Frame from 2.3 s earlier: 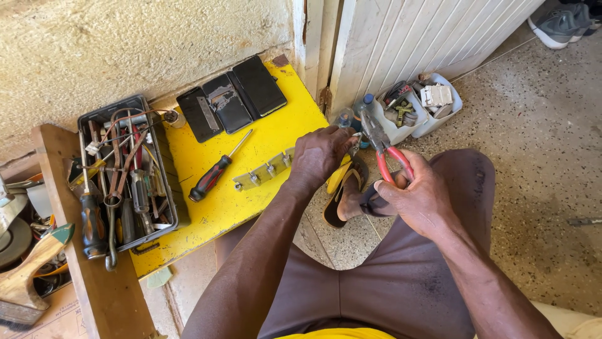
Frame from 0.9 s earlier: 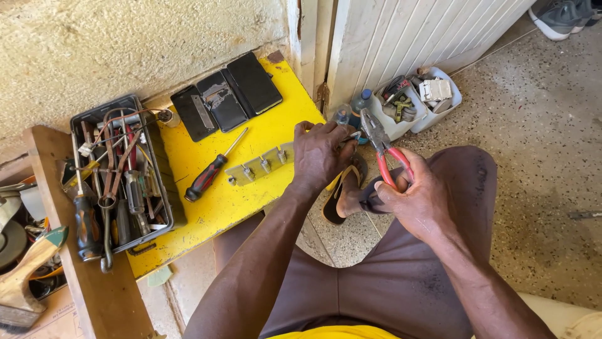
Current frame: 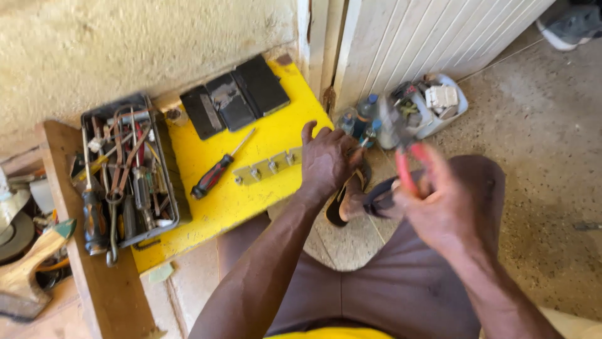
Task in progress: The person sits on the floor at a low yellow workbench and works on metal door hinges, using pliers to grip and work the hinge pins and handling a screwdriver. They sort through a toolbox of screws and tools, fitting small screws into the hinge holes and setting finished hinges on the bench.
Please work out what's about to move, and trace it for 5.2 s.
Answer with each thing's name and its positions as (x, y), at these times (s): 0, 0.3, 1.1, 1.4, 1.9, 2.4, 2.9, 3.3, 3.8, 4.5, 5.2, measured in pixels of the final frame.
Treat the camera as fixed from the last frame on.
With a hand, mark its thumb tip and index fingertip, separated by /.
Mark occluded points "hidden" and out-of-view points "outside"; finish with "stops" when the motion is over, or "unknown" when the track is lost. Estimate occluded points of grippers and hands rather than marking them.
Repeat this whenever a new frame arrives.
red-handled pliers: (401, 144) (415, 138) (402, 143) (399, 143) (402, 144) (385, 146) (403, 147) (400, 143) (388, 145) stops
left hand: (365, 148)/(352, 148) (363, 146)/(361, 137) stops
right hand: (396, 190)/(414, 151) (404, 178)/(424, 136) (393, 186)/(411, 152) (393, 186)/(410, 150) (396, 184)/(413, 150) (383, 186)/(396, 153) (392, 188)/(416, 152) (395, 184)/(414, 146) (387, 185)/(405, 146) (384, 188)/(403, 153) (393, 188)/(416, 150)

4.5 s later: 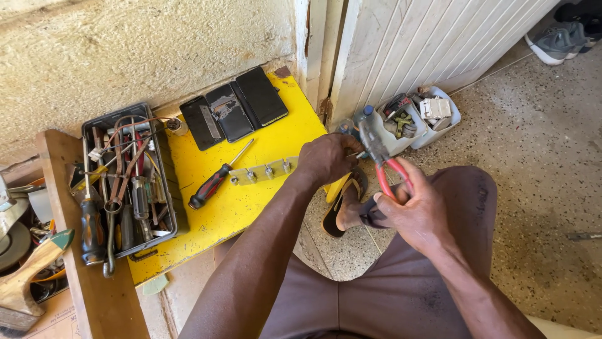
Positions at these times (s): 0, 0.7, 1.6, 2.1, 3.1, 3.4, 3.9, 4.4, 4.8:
red-handled pliers: (381, 158) (384, 160) (383, 163) (386, 156) (396, 145) (400, 160) (415, 148) (395, 157) (391, 156)
right hand: (380, 199)/(398, 165) (389, 200)/(410, 162) (381, 203)/(398, 172) (379, 195)/(397, 168) (387, 189)/(409, 157) (390, 200)/(411, 164) (394, 193)/(422, 158) (383, 199)/(406, 169) (381, 202)/(403, 170)

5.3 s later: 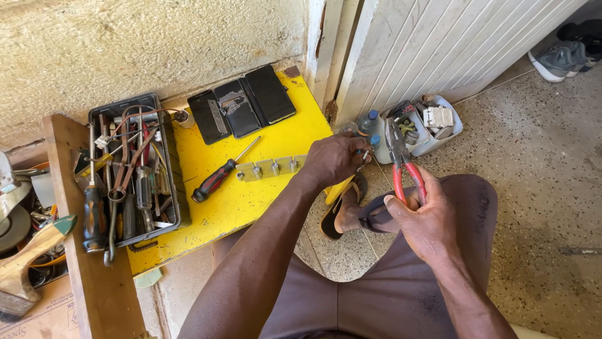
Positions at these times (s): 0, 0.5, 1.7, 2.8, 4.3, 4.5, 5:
red-handled pliers: (400, 160) (397, 163) (415, 164) (398, 167) stops

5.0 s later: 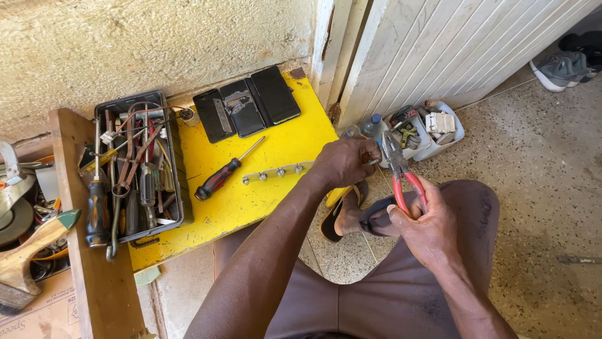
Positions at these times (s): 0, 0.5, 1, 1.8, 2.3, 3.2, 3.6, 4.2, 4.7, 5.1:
red-handled pliers: (400, 170) (400, 171) (399, 171) (425, 181) (417, 179) (421, 175) (412, 172) (410, 173) (409, 158) (387, 141)
right hand: (392, 212)/(411, 181) (393, 212)/(411, 182) (391, 212)/(410, 181) (416, 210)/(432, 197) (417, 203)/(432, 185) (418, 207)/(431, 187) (413, 207)/(423, 177) (410, 203)/(418, 188) (387, 189)/(401, 179) (371, 173)/(383, 159)

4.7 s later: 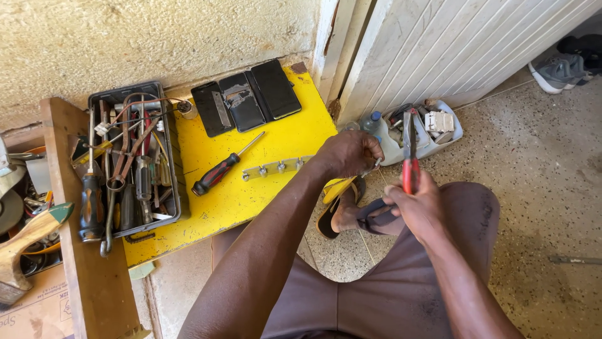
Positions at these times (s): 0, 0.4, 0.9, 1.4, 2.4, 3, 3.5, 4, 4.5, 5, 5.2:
red-handled pliers: (410, 157) (388, 139) (387, 139) (389, 139) (406, 167) (418, 169) (385, 191) (433, 182) (437, 179) (440, 179) (415, 178)
left hand: (377, 167)/(380, 162) (377, 159)/(380, 155) (375, 156)/(379, 151) (372, 160)/(375, 155) (368, 162)/(373, 155) (367, 164)/(372, 158) (361, 168)/(363, 162) (362, 163)/(369, 161) (366, 162)/(366, 159) (366, 164)/(370, 160) (367, 162)/(372, 158)
right hand: (388, 188)/(401, 178) (372, 171)/(383, 158) (370, 168)/(384, 156) (369, 168)/(381, 157) (385, 209)/(413, 189) (392, 212)/(420, 190) (384, 232)/(397, 196) (408, 219)/(435, 195) (410, 209)/(441, 188) (405, 207)/(431, 192) (391, 209)/(411, 193)

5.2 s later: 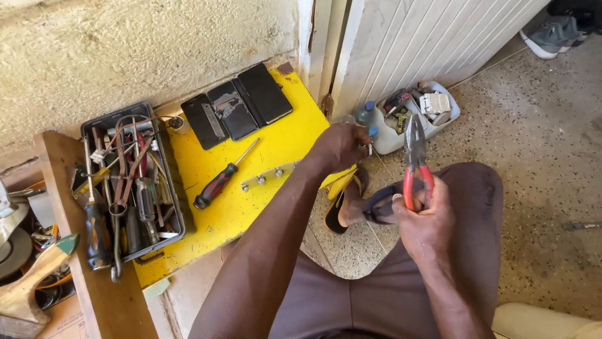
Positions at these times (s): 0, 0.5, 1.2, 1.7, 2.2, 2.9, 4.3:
red-handled pliers: (416, 164) (423, 157) (447, 154) (421, 163) (413, 165) (407, 166) (443, 154)
right hand: (396, 198)/(414, 179) (403, 193)/(428, 171) (430, 200)/(451, 170) (403, 200)/(418, 180) (399, 203)/(412, 181) (396, 205)/(411, 182) (424, 194)/(443, 168)

